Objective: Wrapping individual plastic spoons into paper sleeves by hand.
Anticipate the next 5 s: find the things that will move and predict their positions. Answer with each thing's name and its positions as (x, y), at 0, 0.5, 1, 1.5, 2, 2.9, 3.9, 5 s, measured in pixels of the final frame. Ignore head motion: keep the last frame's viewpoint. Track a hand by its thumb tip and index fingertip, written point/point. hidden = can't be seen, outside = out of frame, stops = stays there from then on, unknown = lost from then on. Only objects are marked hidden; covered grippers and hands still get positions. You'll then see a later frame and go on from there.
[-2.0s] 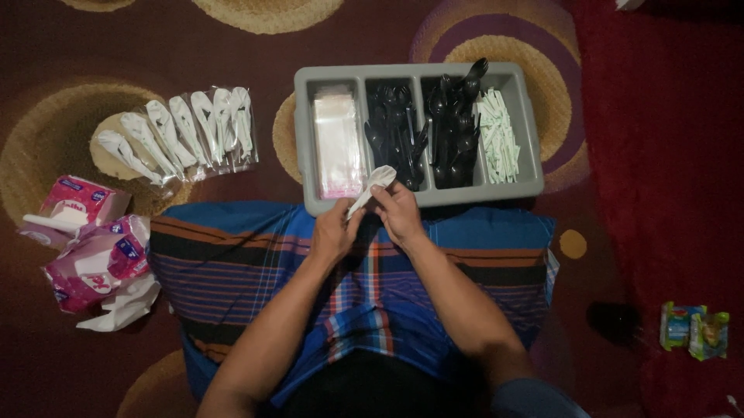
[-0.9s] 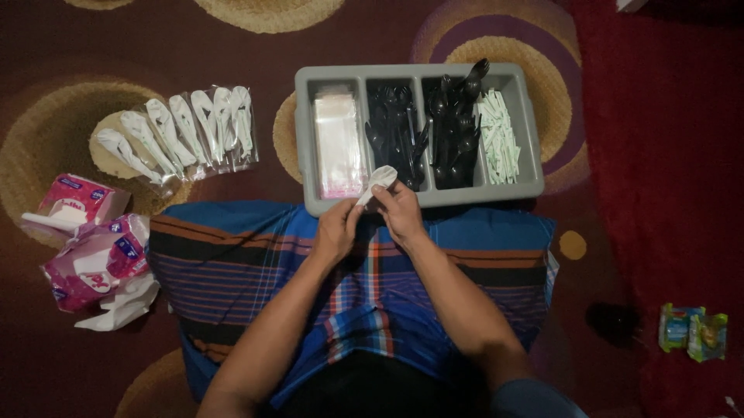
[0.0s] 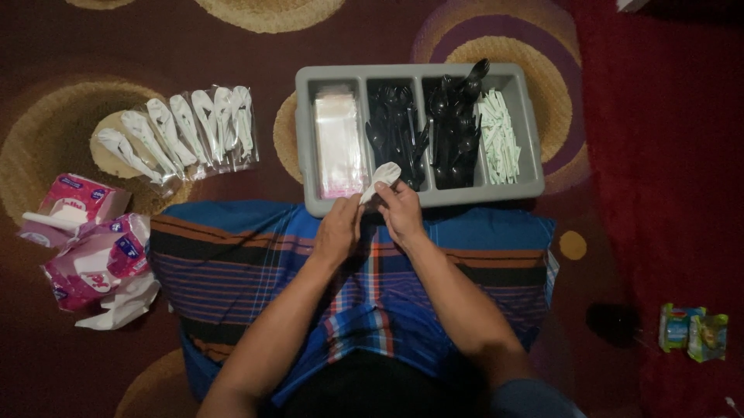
left hand: (362, 207)/(362, 196) (365, 205)/(364, 206) (363, 203)/(363, 211) (363, 204)/(361, 214) (362, 205)/(360, 215) (364, 204)/(360, 214) (352, 202)/(354, 206) (351, 201)/(353, 207)

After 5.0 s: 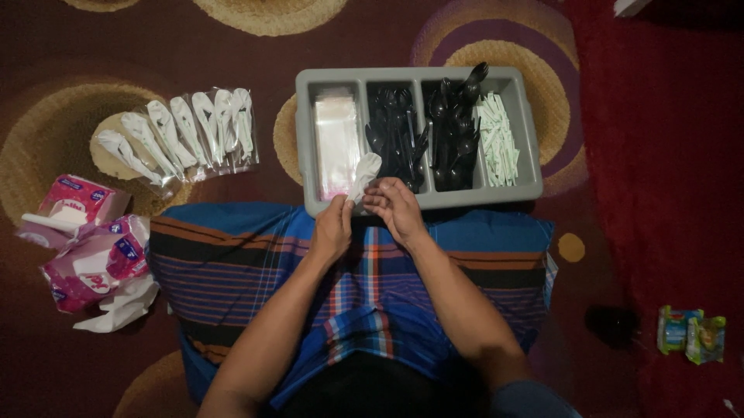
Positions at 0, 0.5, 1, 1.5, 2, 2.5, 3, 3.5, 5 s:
spoon wrapped in white tissue: (362, 181) (361, 181) (362, 181) (362, 181) (358, 178) (356, 178) (356, 178) (354, 177) (312, 161)
left hand: (351, 201)/(353, 207) (352, 201)/(353, 208) (352, 201)/(353, 208) (352, 202)/(353, 208) (348, 200)/(350, 207) (346, 201)/(349, 207) (345, 199)/(349, 205) (347, 200)/(349, 205) (308, 187)/(316, 193)
right hand: (385, 183)/(380, 183) (384, 182)/(380, 183) (384, 183)/(381, 185) (383, 183)/(380, 184) (393, 180)/(388, 178) (441, 163)/(439, 158) (451, 160)/(457, 156) (479, 160)/(452, 185) (340, 174)/(338, 163)

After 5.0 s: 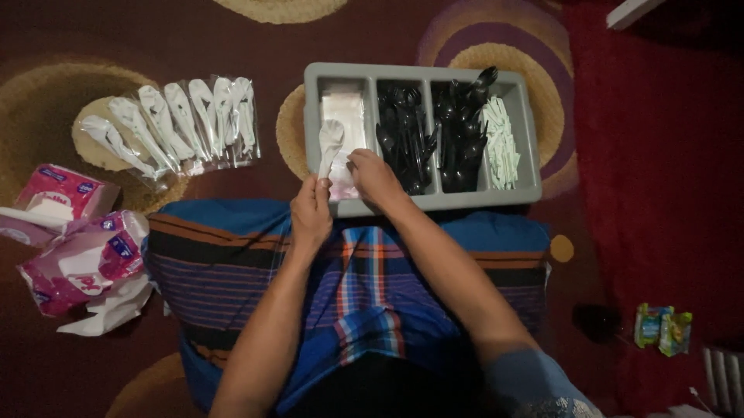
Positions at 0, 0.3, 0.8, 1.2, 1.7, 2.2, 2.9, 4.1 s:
spoon wrapped in white tissue: (328, 153) (328, 154) (333, 156) (330, 155) (337, 159) (347, 163) (345, 165) (389, 196)
clear plastic sleeve: (344, 149) (352, 154) (398, 161) (380, 162) (360, 170) (366, 170) (376, 174) (430, 150)
left hand: (323, 180)/(330, 186) (324, 181)/(329, 188) (327, 183)/(332, 189) (326, 182)/(335, 187) (332, 186)/(342, 191) (342, 188)/(353, 193) (336, 190)/(348, 198) (376, 211)/(374, 213)
right hand: (352, 166)/(349, 155) (360, 163)/(360, 157) (404, 165)/(391, 161) (383, 185)/(376, 174) (351, 205)/(349, 194) (382, 179)/(367, 188) (379, 187)/(382, 176) (429, 166)/(436, 159)

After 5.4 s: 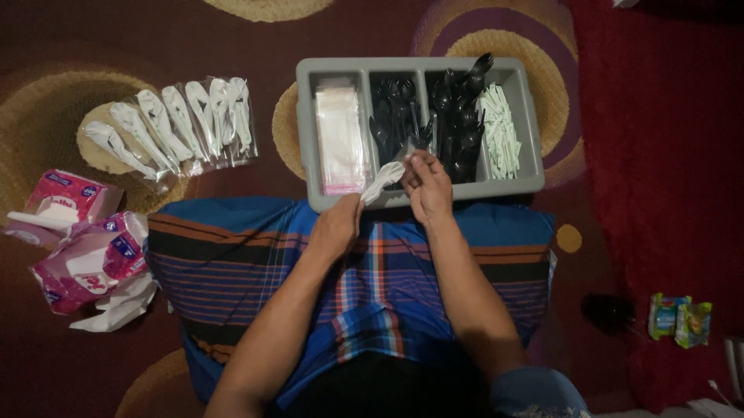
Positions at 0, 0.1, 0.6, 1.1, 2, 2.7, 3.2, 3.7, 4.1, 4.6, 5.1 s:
spoon wrapped in white tissue: (379, 185) (379, 185) (379, 185) (379, 185) (373, 180) (370, 175) (399, 167) (397, 167) (392, 162) (388, 156) (385, 154)
clear plastic sleeve: (416, 143) (416, 143) (418, 148) (418, 145) (392, 164) (387, 154) (428, 142) (406, 154) (402, 152) (389, 153) (385, 154)
left hand: (363, 200)/(358, 212) (364, 200)/(359, 210) (364, 201)/(360, 212) (366, 201)/(360, 211) (362, 202)/(360, 204) (359, 200)/(348, 175) (367, 208)/(368, 193) (365, 207)/(368, 201) (363, 203)/(358, 190) stops
right hand: (416, 157)/(419, 155) (419, 157)/(422, 155) (413, 160)/(419, 154) (409, 162)/(419, 156) (370, 182)/(378, 170) (360, 192)/(372, 186) (393, 173)/(402, 163) (389, 177)/(397, 168) (376, 184)/(385, 172) (365, 194)/(372, 179) (360, 200)/(363, 185)

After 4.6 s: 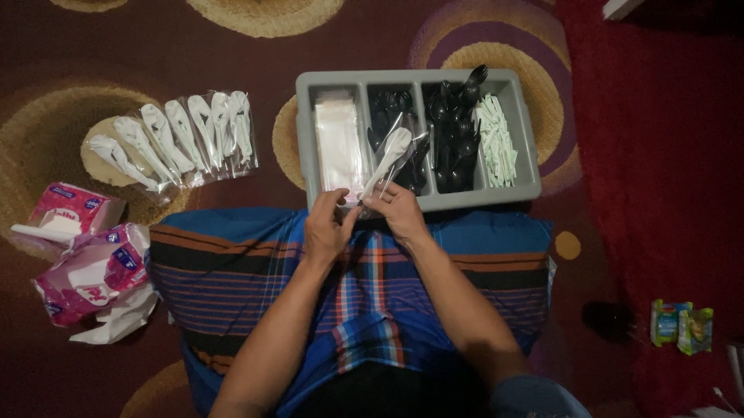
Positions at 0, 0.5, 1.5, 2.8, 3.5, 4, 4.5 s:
spoon wrapped in white tissue: (386, 163) (384, 161) (389, 169) (388, 169) (389, 169) (397, 166) (404, 161)
clear plastic sleeve: (387, 160) (384, 161) (387, 174) (386, 172) (386, 172) (394, 169) (402, 165)
left hand: (359, 206)/(348, 191) (358, 207)/(353, 194) (365, 213)/(360, 204) (366, 214)/(353, 196) (366, 214)/(353, 197) (361, 212)/(357, 201) (348, 199)/(346, 189)
right hand: (364, 201)/(371, 186) (360, 207)/(363, 192) (387, 177)/(389, 178) (377, 180)/(385, 182) (377, 182)/(385, 184) (384, 176)/(393, 179) (389, 176)/(396, 174)

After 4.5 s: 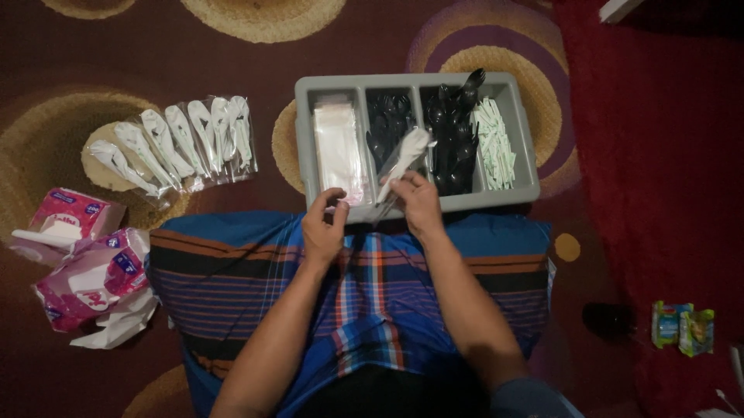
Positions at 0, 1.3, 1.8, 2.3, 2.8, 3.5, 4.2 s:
spoon wrapped in white tissue: (401, 164) (404, 143) (276, 128) (318, 181) (314, 194) (320, 190) (315, 187)
clear plastic sleeve: (400, 168) (403, 147) (277, 131) (319, 184) (317, 197) stops
left hand: (347, 202)/(344, 192) (380, 288)/(371, 275) (396, 287)/(384, 279) (312, 187)/(310, 180) (320, 191)/(314, 198) (326, 184)/(317, 197) (318, 180)/(315, 192)
right hand: (387, 179)/(394, 177) (393, 162)/(398, 157) (277, 153)/(287, 148) (332, 205)/(333, 190) (415, 193)/(409, 175) (486, 150)/(481, 140) (496, 146)/(509, 137)

